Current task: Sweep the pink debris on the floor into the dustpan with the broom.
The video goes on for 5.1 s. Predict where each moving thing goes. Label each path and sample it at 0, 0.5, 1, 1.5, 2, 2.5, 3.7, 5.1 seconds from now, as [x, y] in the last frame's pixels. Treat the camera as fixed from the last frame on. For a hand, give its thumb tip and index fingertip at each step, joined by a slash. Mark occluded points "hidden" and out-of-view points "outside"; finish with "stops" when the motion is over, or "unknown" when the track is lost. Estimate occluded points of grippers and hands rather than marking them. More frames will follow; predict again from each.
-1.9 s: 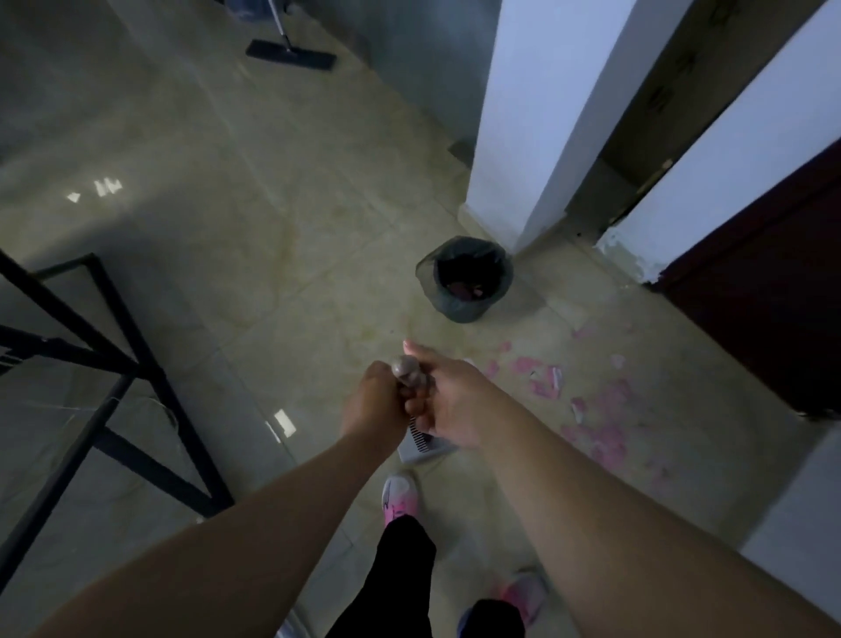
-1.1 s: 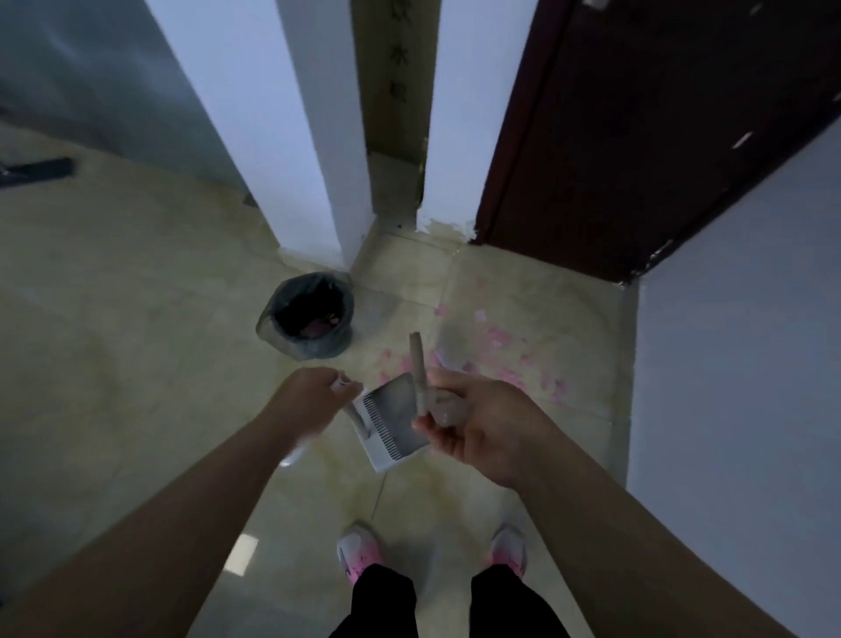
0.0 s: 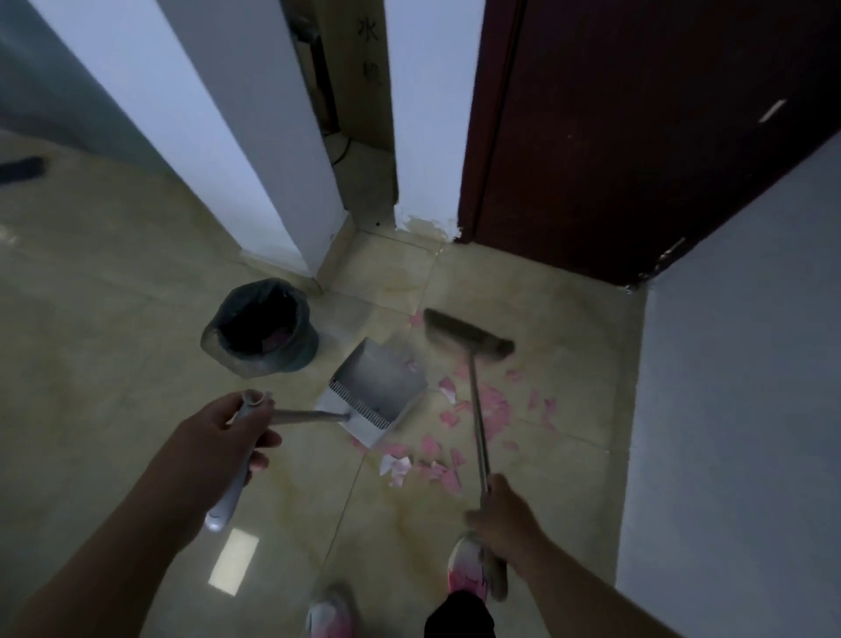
grey long-handled broom: [474, 392] [483, 350] [458, 438] [554, 468] [450, 542] outside [298, 474] [292, 555]
grey long-handled dustpan: [372, 392] [357, 392] [339, 431] [328, 485] [293, 520] [257, 558] [101, 576] [241, 516]
pink paper scraps: [463, 421] [455, 408] [453, 418] [457, 436] [436, 441] [427, 446] [354, 417] [355, 439]
left hand: [271, 401]/[281, 409] [255, 412]/[265, 417] [228, 441]/[237, 447] [210, 480]/[230, 468] [200, 483]/[209, 492] [137, 515]/[142, 509] outside [211, 477]/[223, 473]
right hand: [468, 518]/[483, 497] [472, 412]/[476, 436] [489, 542]/[485, 543] [562, 537]/[558, 561] outside outside [264, 536]/[278, 568] outside/[294, 636]

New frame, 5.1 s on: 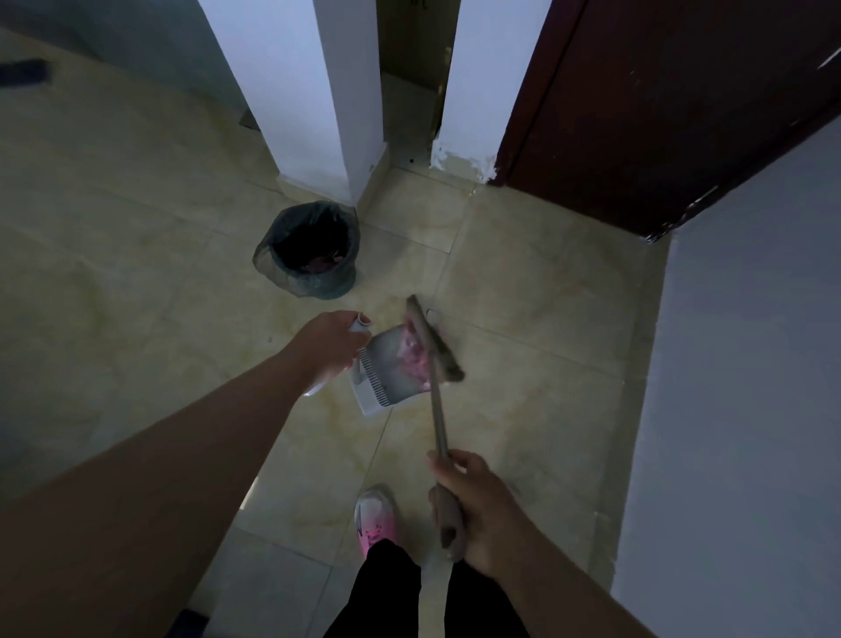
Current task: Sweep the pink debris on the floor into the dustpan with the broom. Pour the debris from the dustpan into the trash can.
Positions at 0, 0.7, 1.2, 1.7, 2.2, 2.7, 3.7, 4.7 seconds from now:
grey long-handled broom: [436, 401] [483, 352] [417, 430] [423, 345] [389, 430] [402, 357] [436, 185] [418, 202]
grey long-handled dustpan: [388, 371] [371, 409] [354, 409] [342, 399] [309, 406] [334, 396] [224, 155] [249, 155]
pink paper scraps: [414, 353] [371, 367] [347, 384] [347, 380] [329, 397] [339, 369] [266, 203] [306, 221]
left hand: [364, 336]/[366, 338] [287, 392]/[300, 385] [272, 393]/[281, 398] [262, 393]/[268, 411] [250, 388]/[258, 406] [264, 393]/[269, 409] [170, 252]/[178, 209] [276, 296]/[302, 287]
right hand: [427, 460]/[438, 464] [479, 406]/[491, 405] [422, 529]/[442, 516] [435, 426]/[446, 406] [454, 532]/[451, 510] [406, 376]/[430, 415] [423, 264]/[441, 267] [413, 277]/[420, 275]

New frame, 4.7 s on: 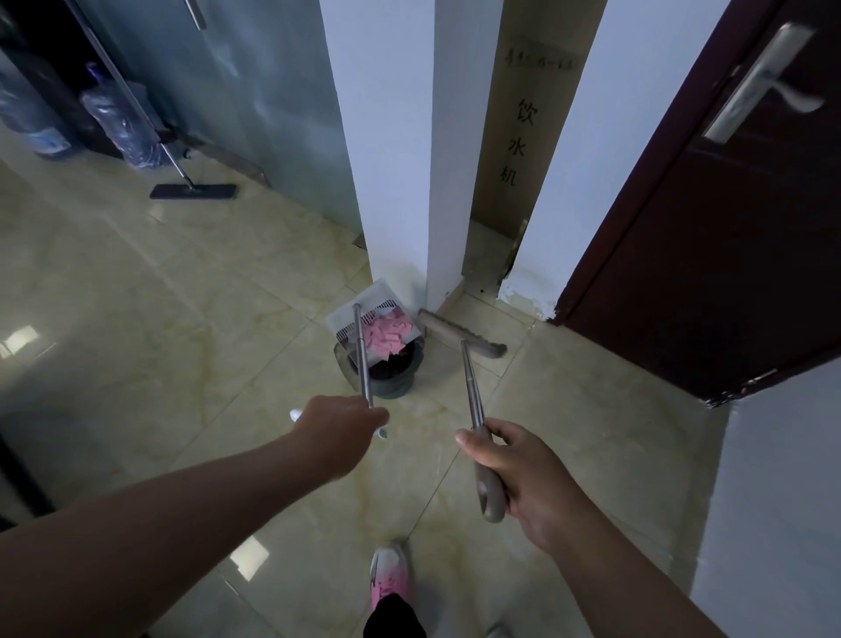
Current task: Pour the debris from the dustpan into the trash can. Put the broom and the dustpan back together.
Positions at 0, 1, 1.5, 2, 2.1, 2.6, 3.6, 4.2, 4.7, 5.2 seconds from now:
grey long-handled broom: [470, 381] [475, 385] [494, 437] [425, 507] [411, 506] [345, 449] [328, 403] [362, 413] [359, 413] [363, 428]
grey long-handled dustpan: [372, 325] [368, 314] [376, 437] [403, 542] [395, 538] [343, 477] hidden hidden [347, 422] [368, 461]
pink paper scraps: [386, 333] [381, 365] stops
left hand: [365, 418]/[382, 412] [357, 393]/[374, 386] [281, 421]/[295, 407] [391, 498]/[397, 457] [388, 494]/[390, 460] [343, 440]/[350, 418] [346, 433]/[350, 438] unknown
right hand: [457, 434]/[464, 427] [468, 439]/[478, 453] [534, 346]/[487, 404] [370, 462]/[381, 447] [357, 460]/[368, 443] [301, 403]/[315, 397] [327, 412]/[318, 402] [349, 449]/[334, 442] [351, 435]/[345, 424] [371, 448]/[367, 417]

